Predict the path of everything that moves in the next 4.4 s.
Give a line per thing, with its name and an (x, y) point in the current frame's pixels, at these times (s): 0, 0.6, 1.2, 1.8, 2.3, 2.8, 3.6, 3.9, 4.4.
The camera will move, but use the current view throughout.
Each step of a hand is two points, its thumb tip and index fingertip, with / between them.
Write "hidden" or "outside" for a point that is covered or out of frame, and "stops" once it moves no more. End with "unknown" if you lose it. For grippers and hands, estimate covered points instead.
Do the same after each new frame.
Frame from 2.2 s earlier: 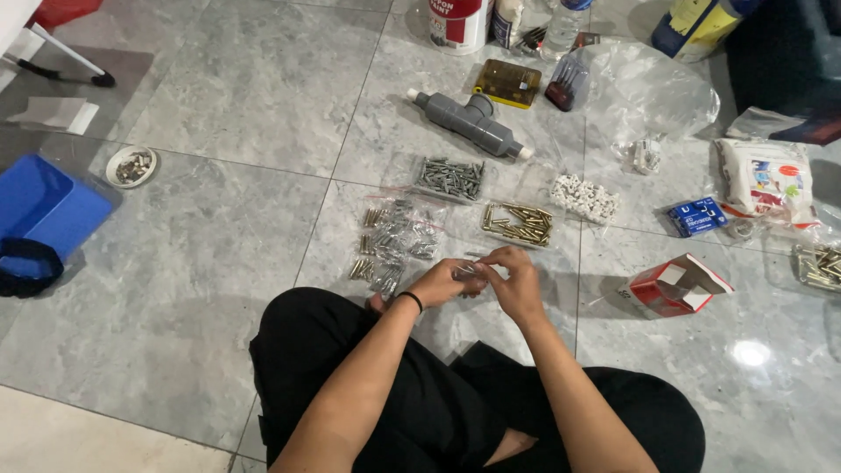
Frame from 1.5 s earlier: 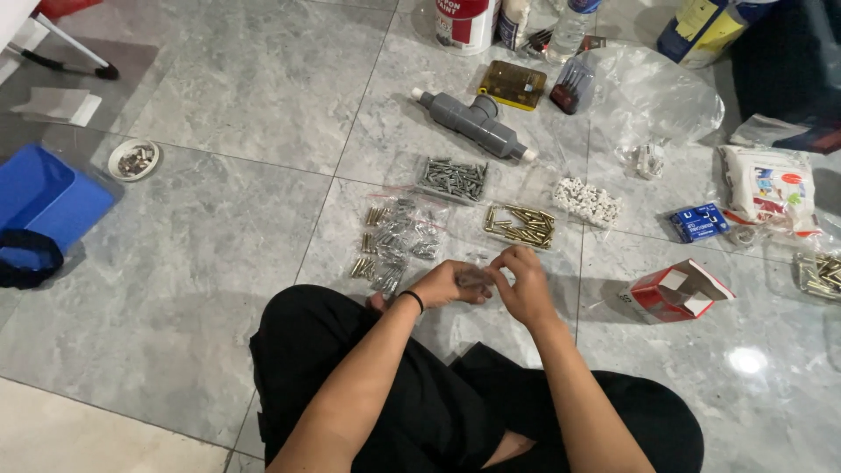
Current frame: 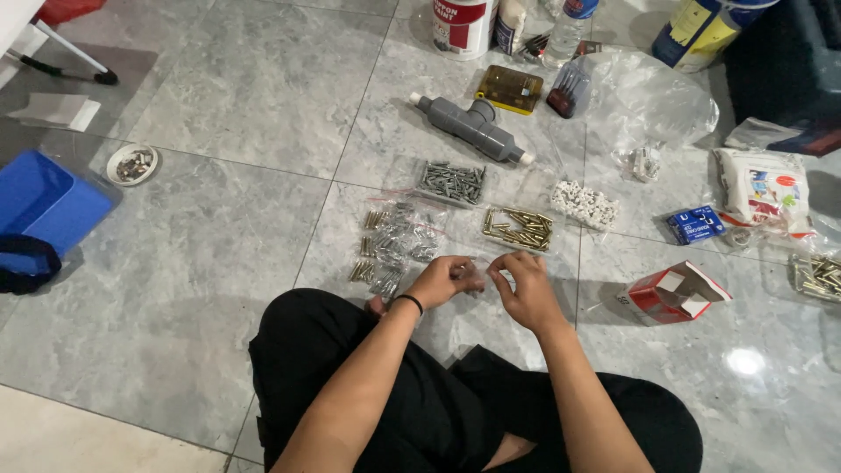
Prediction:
screw with grey wall plug: hidden hidden hidden hidden hidden hidden hidden (520, 265) (487, 267)
left hand: (482, 285)/(474, 281) (482, 291)/(476, 285) (480, 287)/(476, 274) (485, 292)/(484, 281) (489, 302)/(488, 289) (487, 307)/(488, 285) (471, 256)/(476, 259) (478, 275)/(478, 268) (482, 285)/(480, 277)
right hand: (491, 272)/(492, 275) (481, 268)/(481, 265) (489, 284)/(478, 262) (479, 273)/(478, 269) (482, 277)/(487, 280) (487, 272)/(491, 271) (524, 293)/(522, 292) (517, 271)/(516, 265) (499, 270)/(494, 266)

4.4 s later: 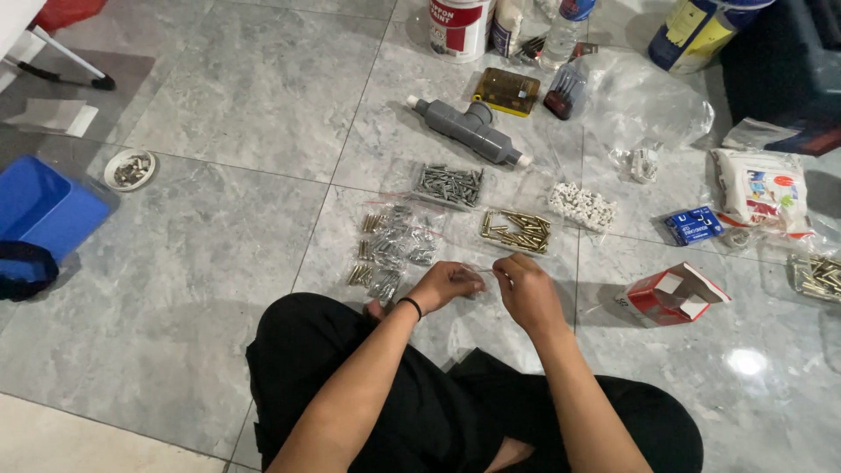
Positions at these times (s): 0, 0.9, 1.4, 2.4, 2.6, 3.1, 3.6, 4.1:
screw with grey wall plug: hidden hidden hidden (508, 268) (489, 273) hidden hidden hidden
right hand: (499, 274)/(495, 270) (489, 273)/(485, 273) (484, 281)/(486, 279) (511, 273)/(509, 269) (497, 275)/(498, 275) (483, 277)/(485, 280) (506, 271)/(507, 266) (538, 279)/(535, 275)

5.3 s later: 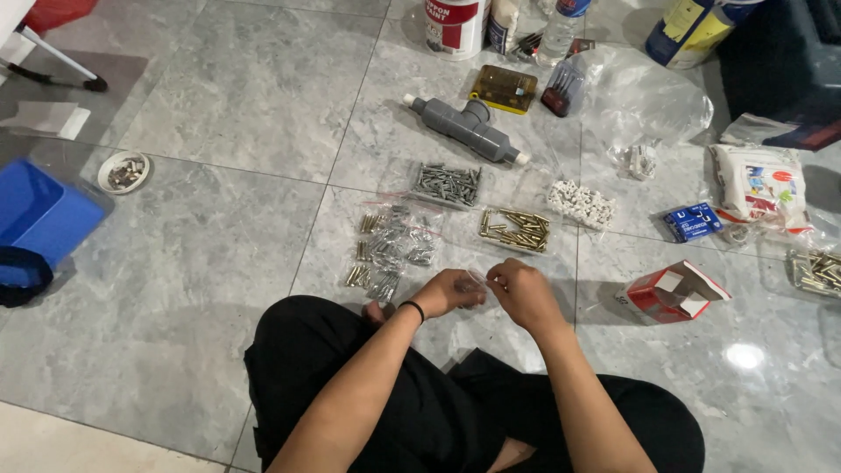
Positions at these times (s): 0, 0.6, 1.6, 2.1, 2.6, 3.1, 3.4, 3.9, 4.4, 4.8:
screw with grey wall plug: hidden hidden (525, 272) (518, 272) (509, 273) (500, 273) (483, 279) hidden hidden hidden
right hand: (494, 286)/(492, 282) (495, 280)/(495, 280) (531, 277)/(528, 271) (528, 279)/(523, 276) (528, 277)/(526, 274) (500, 279)/(497, 274) (486, 278)/(483, 278) (499, 268)/(501, 267) (529, 277)/(532, 274) (513, 269)/(514, 265)

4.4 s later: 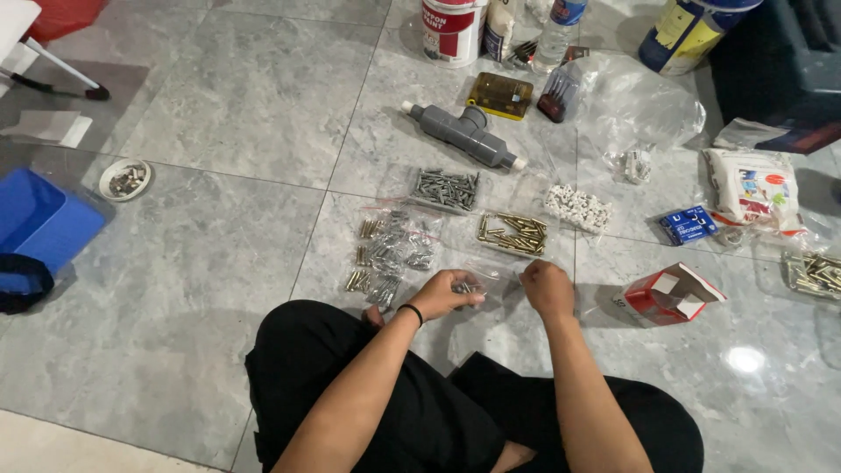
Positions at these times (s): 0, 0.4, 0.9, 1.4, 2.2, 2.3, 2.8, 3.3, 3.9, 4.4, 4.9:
small clear zip bag of screws and wall plugs: (469, 288) (467, 288) (468, 291) (471, 290) (483, 284) (481, 283) (477, 283) (477, 288) (475, 282) (480, 287) (412, 269)
left hand: (481, 302)/(478, 288) (479, 302)/(477, 289) (478, 305)/(479, 294) (480, 308)/(482, 291) (470, 272)/(473, 268) (468, 271)/(469, 268) (467, 269)/(466, 271) (469, 278)/(469, 280) (464, 270)/(464, 276) (473, 285)/(473, 266) (416, 271)/(409, 261)
right hand: (524, 280)/(528, 277) (509, 273)/(510, 268) (502, 283)/(501, 277) (490, 286)/(492, 284) (489, 276)/(491, 259) (491, 277)/(490, 264) (495, 274)/(493, 275) (497, 277)/(495, 279) (494, 274)/(493, 274) (493, 276)/(492, 276) (510, 266)/(507, 263)

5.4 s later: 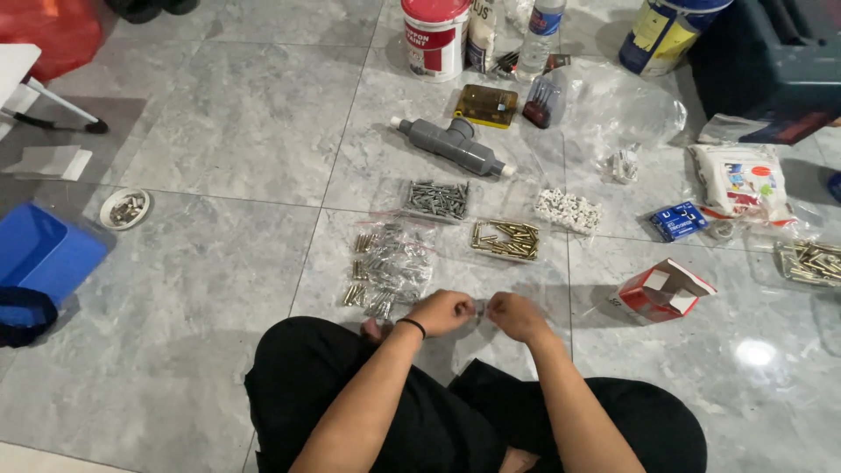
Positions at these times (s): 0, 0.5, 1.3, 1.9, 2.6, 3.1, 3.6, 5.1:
left hand: (463, 316)/(468, 316) (464, 312)/(467, 310) (468, 312)/(474, 312) (468, 309)/(456, 318) (472, 310)/(459, 319) (477, 308)/(481, 310) (471, 299)/(478, 301) (450, 277)/(456, 275)
right hand: (490, 315)/(491, 312) (488, 315)/(489, 313) (466, 248)/(464, 245) (418, 206)/(415, 200) (422, 208)/(415, 204) (424, 196)/(425, 193) (466, 190)/(471, 189) (465, 314)/(478, 324)

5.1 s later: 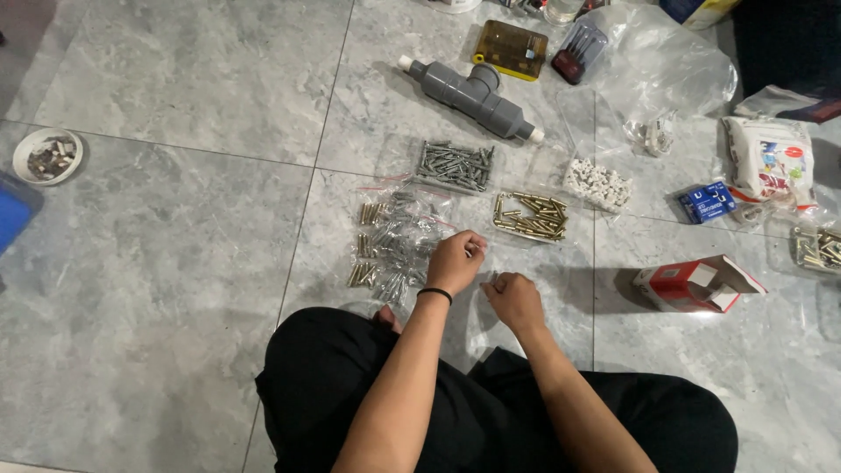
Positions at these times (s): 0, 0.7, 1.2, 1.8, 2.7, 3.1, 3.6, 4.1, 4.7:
screw with grey wall plug: hidden hidden hidden (508, 195) (518, 281) (507, 286) (500, 286) stops
right hand: (487, 289)/(499, 299) (477, 177)/(479, 175) (464, 160)/(457, 161) (510, 206)/(505, 194) (517, 280)/(522, 274) (505, 288)/(510, 288) (509, 249)/(515, 252) (470, 156)/(467, 152) (466, 159)/(462, 157)

